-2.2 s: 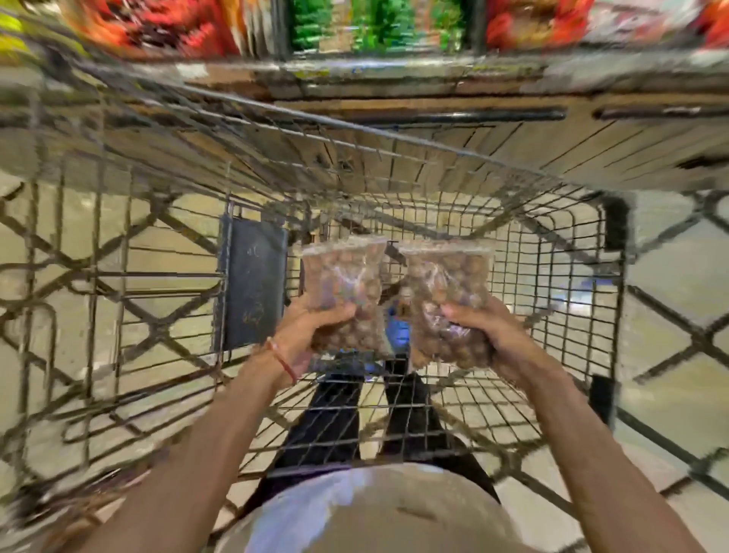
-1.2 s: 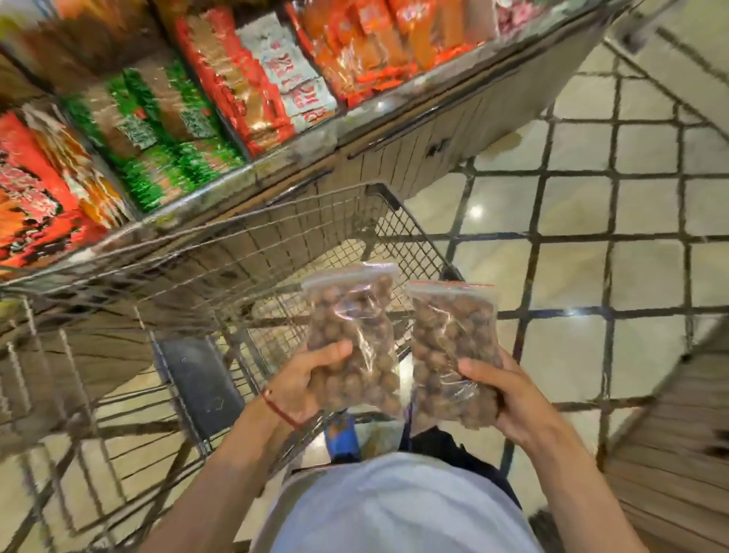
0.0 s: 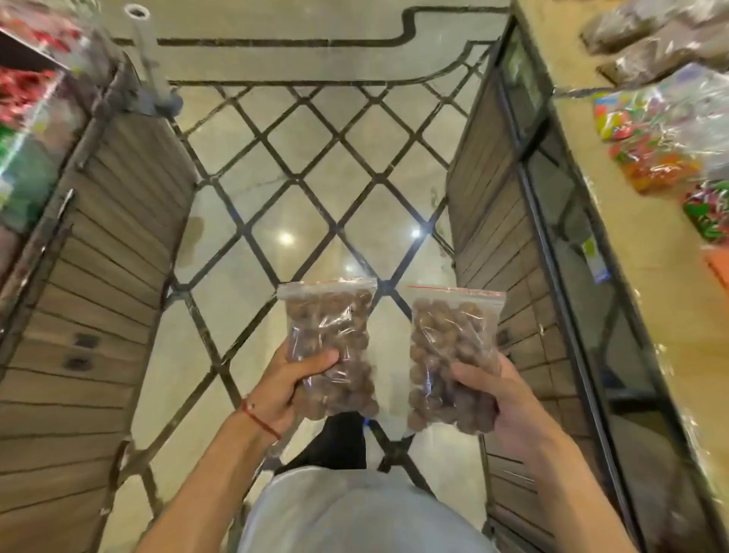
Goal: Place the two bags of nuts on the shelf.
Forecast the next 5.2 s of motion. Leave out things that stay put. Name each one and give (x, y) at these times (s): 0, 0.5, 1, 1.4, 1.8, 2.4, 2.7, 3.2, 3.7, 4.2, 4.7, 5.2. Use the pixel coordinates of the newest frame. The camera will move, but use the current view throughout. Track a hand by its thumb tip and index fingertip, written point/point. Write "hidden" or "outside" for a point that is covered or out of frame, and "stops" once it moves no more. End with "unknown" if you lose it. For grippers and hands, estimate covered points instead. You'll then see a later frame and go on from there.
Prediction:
clear bag of round brown macadamia nuts: (330, 351) (386, 164) (443, 75) (491, 32) outside outside outside outside outside (593, 27) (593, 20) (589, 26)
clear bag of round brown macadamia nuts: (454, 359) (477, 174) (523, 75) (567, 17) outside outside outside outside outside stops
left hand: (345, 366)/(340, 338) (399, 130)/(402, 137) (462, 35)/(458, 45) outside/(509, 2) outside outside outside outside outside outside/(610, 2) outside outside
right hand: (448, 374)/(440, 345) (472, 166)/(472, 163) (518, 67)/(517, 68) (561, 1)/(560, 17) outside outside outside outside/(636, 6) outside outside (606, 4)/(628, 4) outside/(649, 1)

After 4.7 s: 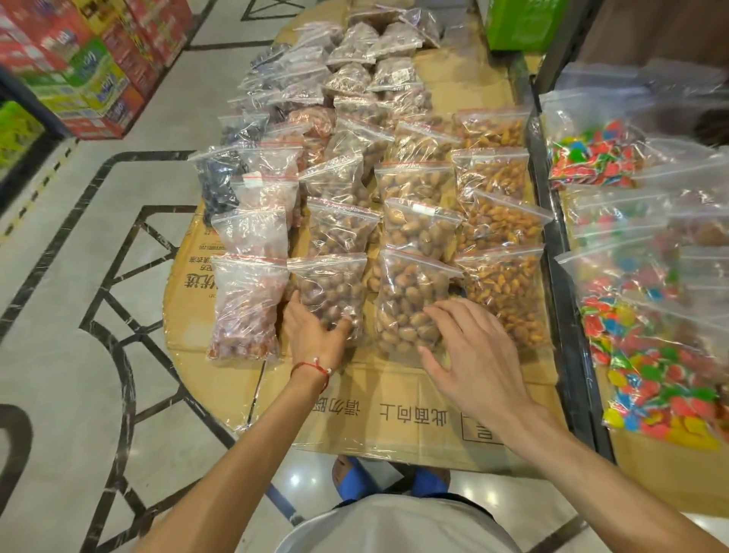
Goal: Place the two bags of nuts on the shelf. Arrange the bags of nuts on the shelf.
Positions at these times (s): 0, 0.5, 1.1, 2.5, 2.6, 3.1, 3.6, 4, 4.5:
left hand: (351, 320)/(298, 295) (350, 312)/(335, 270) (294, 226)/(291, 191) (345, 150)/(337, 148) (346, 149)/(337, 151) (349, 143)/(331, 141) (342, 141)/(326, 126) (332, 201)/(319, 180) (329, 214)/(329, 219)
right hand: (425, 346)/(432, 312) (433, 317)/(440, 284) (343, 225)/(373, 203) (360, 134)/(386, 144) (361, 132)/(385, 137) (361, 134)/(383, 141) (356, 139)/(376, 130) (358, 197)/(373, 181) (337, 221)/(386, 211)

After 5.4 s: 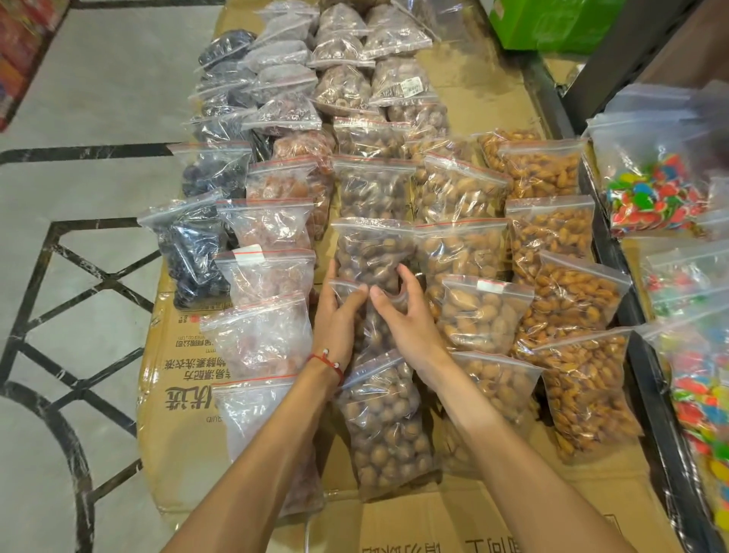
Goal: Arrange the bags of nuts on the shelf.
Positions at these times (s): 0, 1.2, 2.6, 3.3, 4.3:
clear bag of round brown macadamia nuts: (386, 428) (386, 428) (384, 395) (392, 415) (392, 415)
left hand: (373, 286)/(342, 250) (368, 262)/(336, 242) (378, 423)/(347, 388) (376, 368)/(341, 340) (365, 300)/(355, 295)
right hand: (370, 284)/(401, 258) (387, 269)/(400, 255) (411, 408)/(420, 371) (387, 348)/(405, 311) (385, 300)/(407, 279)

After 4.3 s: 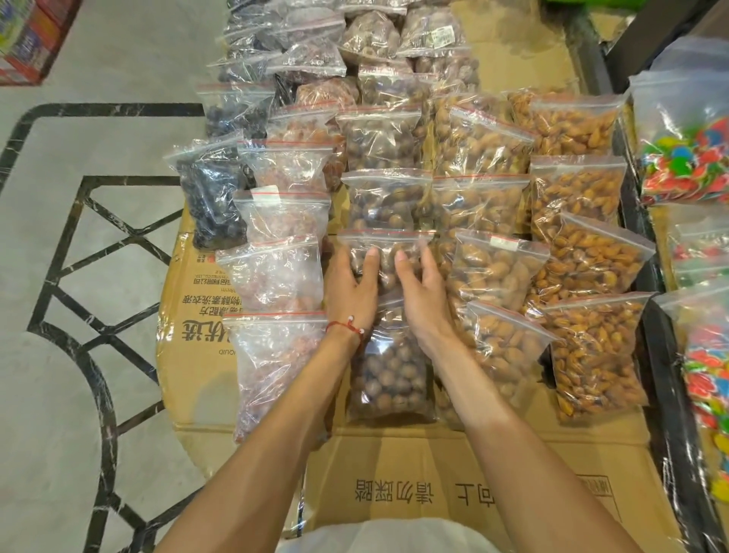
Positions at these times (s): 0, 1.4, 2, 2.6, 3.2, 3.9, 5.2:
left hand: (376, 247)/(367, 244) (440, 375)/(449, 315) (590, 410)/(552, 323) (523, 236)/(502, 184) (481, 166)/(456, 132) (492, 155)/(454, 135) (497, 167)/(464, 130)
right hand: (397, 249)/(421, 234) (515, 390)/(538, 349) (674, 415)/(682, 335) (566, 243)/(582, 196) (496, 158)/(518, 149) (512, 137)/(522, 136) (524, 167)/(524, 143)

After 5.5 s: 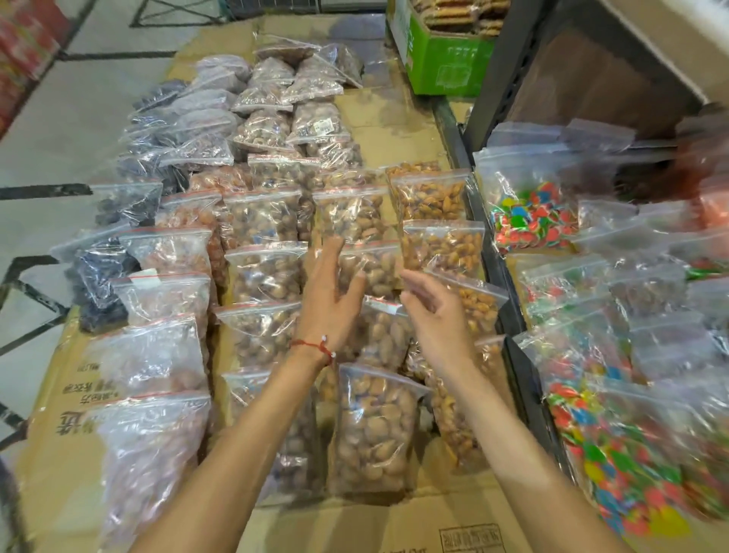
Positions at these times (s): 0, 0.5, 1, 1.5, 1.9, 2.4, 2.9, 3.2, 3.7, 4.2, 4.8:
clear bag of pecans with white label: (377, 335) (375, 333) (372, 333) (371, 329) (370, 325) (364, 325) (358, 326) (362, 325) (366, 327) (357, 324) (357, 324)
left hand: (364, 270)/(342, 237) (374, 372)/(336, 330) (369, 372)/(332, 341) (359, 364)/(333, 343) (359, 351)/(325, 325) (346, 313)/(347, 318) (338, 312)/(336, 308) (340, 308)/(334, 310) (351, 331)/(312, 298) (395, 374)/(382, 331) (517, 445)/(482, 375)
right hand: (403, 293)/(397, 269) (409, 388)/(410, 359) (388, 406)/(418, 383) (376, 393)/(410, 348) (366, 363)/(404, 313) (371, 326)/(408, 291) (367, 323)/(392, 304) (370, 320)/(391, 303) (392, 339)/(410, 298) (448, 380)/(457, 342) (568, 442)/(574, 396)

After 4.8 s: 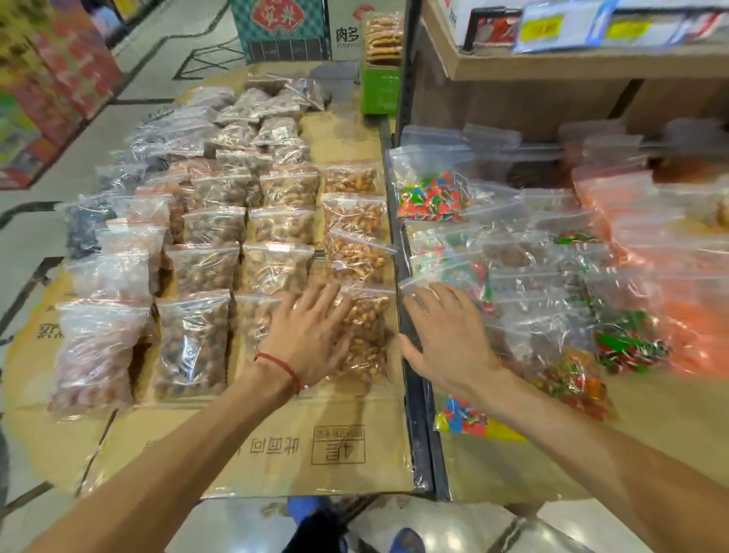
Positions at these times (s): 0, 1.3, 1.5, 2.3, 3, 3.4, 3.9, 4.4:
left hand: (354, 330)/(345, 290) (347, 190)/(321, 175) (345, 182)/(322, 176) (338, 190)/(321, 184) (346, 235)/(321, 209) (351, 283)/(322, 259) (343, 284)/(324, 264) (345, 310)/(307, 292)
right hand: (403, 339)/(415, 308) (362, 195)/(385, 187) (362, 188)/(381, 183) (356, 188)/(372, 192) (376, 241)/(382, 223) (364, 293)/(388, 276) (357, 272)/(381, 254) (371, 293)/(386, 281)

